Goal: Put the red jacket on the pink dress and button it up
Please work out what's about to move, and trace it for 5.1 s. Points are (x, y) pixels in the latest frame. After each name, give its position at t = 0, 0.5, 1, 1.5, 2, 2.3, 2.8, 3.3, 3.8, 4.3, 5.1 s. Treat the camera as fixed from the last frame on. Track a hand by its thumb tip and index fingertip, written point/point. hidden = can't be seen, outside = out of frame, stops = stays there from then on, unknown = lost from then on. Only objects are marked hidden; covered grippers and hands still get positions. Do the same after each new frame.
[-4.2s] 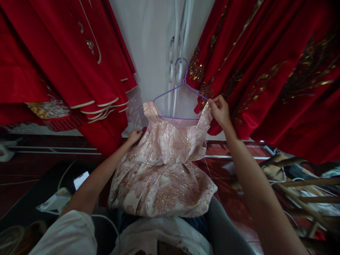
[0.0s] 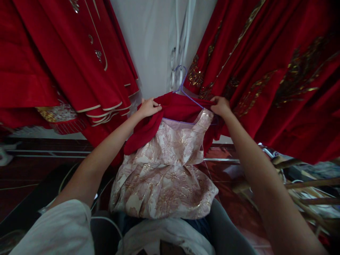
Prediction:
red jacket: (167, 112) (173, 114) (174, 116) (177, 124) (174, 125) (173, 125) (173, 124) (174, 123) (174, 128) (175, 130) (178, 131)
left hand: (160, 108)/(158, 112) (163, 113)/(161, 114) (167, 118)/(166, 118) (178, 134)/(178, 137) (169, 129)/(162, 125) (170, 128)/(167, 126) (171, 130)/(173, 127) (173, 128)/(172, 128) (177, 133)/(173, 138) (188, 142)/(188, 149) (178, 133)/(173, 133)
right hand: (213, 108)/(210, 103) (223, 118)/(223, 115) (181, 126)/(182, 124) (182, 130)/(184, 129) (179, 132)/(184, 128) (174, 130)/(177, 123) (176, 124)/(177, 122) (175, 126)/(176, 121) (180, 133)/(183, 121) (205, 129)/(202, 122) (194, 146)/(196, 137)

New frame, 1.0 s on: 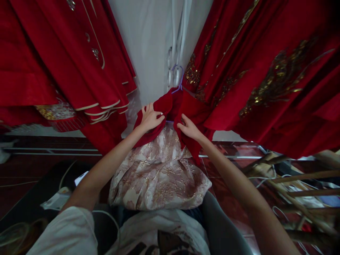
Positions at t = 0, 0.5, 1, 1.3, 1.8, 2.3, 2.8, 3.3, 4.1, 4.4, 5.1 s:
red jacket: (171, 115) (173, 122) (170, 123) (169, 123) (170, 122) (171, 121) (170, 126) (172, 128) (174, 129) (173, 130) (171, 130)
left hand: (164, 117)/(163, 116) (175, 132)/(175, 134) (166, 127)/(159, 123) (167, 126)/(164, 124) (168, 127)/(169, 125) (169, 126)/(169, 126) (173, 131)/(170, 136) (184, 139)/(183, 146) (174, 130)/(169, 130) (168, 126)/(164, 128) (168, 139)/(168, 139)
right hand: (178, 124)/(178, 122) (178, 128)/(180, 127) (175, 129)/(180, 126) (170, 128)/(174, 121) (172, 122)/(173, 120) (171, 124)/(172, 119) (176, 131)/(179, 119) (198, 127)/(196, 121) (189, 143)/(191, 135) (204, 134)/(205, 129) (170, 142)/(174, 137)

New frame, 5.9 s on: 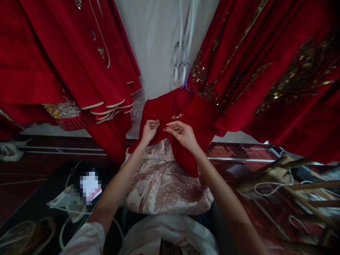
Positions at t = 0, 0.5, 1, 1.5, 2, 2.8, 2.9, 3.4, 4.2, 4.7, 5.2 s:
left hand: (158, 124)/(156, 123) (158, 123)/(159, 123) (159, 125)/(159, 124) (160, 126)/(159, 125) (154, 145)/(152, 134) (164, 155)/(164, 152) (162, 153)/(159, 149) (161, 149)/(162, 148) (162, 147)/(160, 145) stops
right hand: (168, 130)/(167, 126) (162, 123)/(160, 121) (162, 124)/(161, 122) (163, 125)/(161, 123) (176, 143)/(174, 139) (177, 149)/(178, 146) (179, 150)/(179, 146) (167, 153)/(169, 146) (165, 148)/(163, 146) stops

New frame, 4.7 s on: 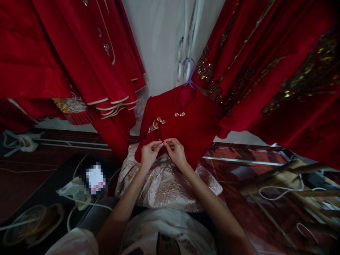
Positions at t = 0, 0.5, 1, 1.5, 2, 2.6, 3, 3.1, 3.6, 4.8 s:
red jacket: (177, 127) (177, 127) (177, 127) (177, 126) (177, 126) (177, 126) (179, 126) (180, 126) (179, 126) (184, 105)
left hand: (163, 145)/(162, 142) (162, 143)/(161, 141) (156, 142)/(156, 141) (163, 144)/(161, 143) (161, 134)/(161, 131) (163, 121)/(164, 121) (179, 118)/(181, 114) (182, 117)/(181, 114) (183, 115)/(183, 114) (161, 101)/(160, 101)
right hand: (166, 143)/(164, 142) (166, 144)/(164, 143) (179, 135)/(177, 131) (175, 139)/(172, 134) (176, 139)/(173, 135) (175, 140)/(173, 136) (176, 140)/(173, 137) (177, 140)/(174, 137) (177, 137)/(174, 134) (212, 96)/(216, 107)

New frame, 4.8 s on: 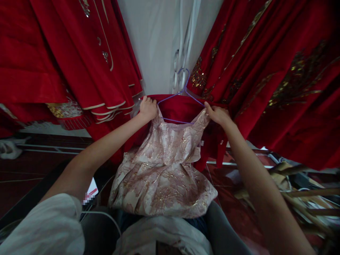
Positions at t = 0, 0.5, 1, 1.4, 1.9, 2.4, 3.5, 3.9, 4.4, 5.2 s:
red jacket: (180, 111) (178, 116) (140, 139) (140, 139) (140, 139) (140, 139) (140, 139) (140, 139) (140, 139) (136, 160)
left hand: (158, 107)/(157, 107) (153, 105)/(153, 111) (154, 105)/(151, 111) (150, 118)/(146, 123) (179, 130)/(177, 131) (177, 134)/(177, 135) (140, 118)/(141, 119) (144, 109)/(146, 109) (144, 107)/(148, 115) (144, 151)/(139, 153)
right hand: (205, 103)/(209, 113) (206, 113)/(212, 118) (216, 109)/(215, 111) (213, 129)/(214, 131) (215, 117)/(215, 119) (232, 122)/(231, 125) (210, 106)/(212, 110) (211, 106)/(214, 110) (212, 105)/(214, 108) (212, 105)/(213, 107)

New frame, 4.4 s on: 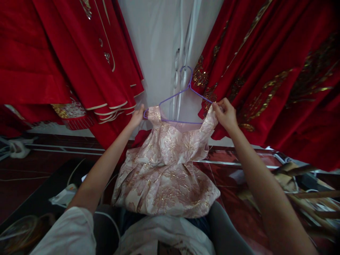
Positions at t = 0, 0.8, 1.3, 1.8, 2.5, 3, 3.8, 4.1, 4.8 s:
red jacket: (140, 139) (138, 160) (137, 155) (137, 149) (154, 124) (156, 129) (161, 125) (161, 126) (160, 128)
left hand: (145, 107)/(149, 115) (145, 151)/(141, 153) (148, 145)/(145, 143) (150, 130)/(148, 133) (175, 88)/(175, 93) (173, 100)/(170, 105) (174, 104)/(171, 107) (174, 106)/(172, 107) (173, 103)/(169, 108)

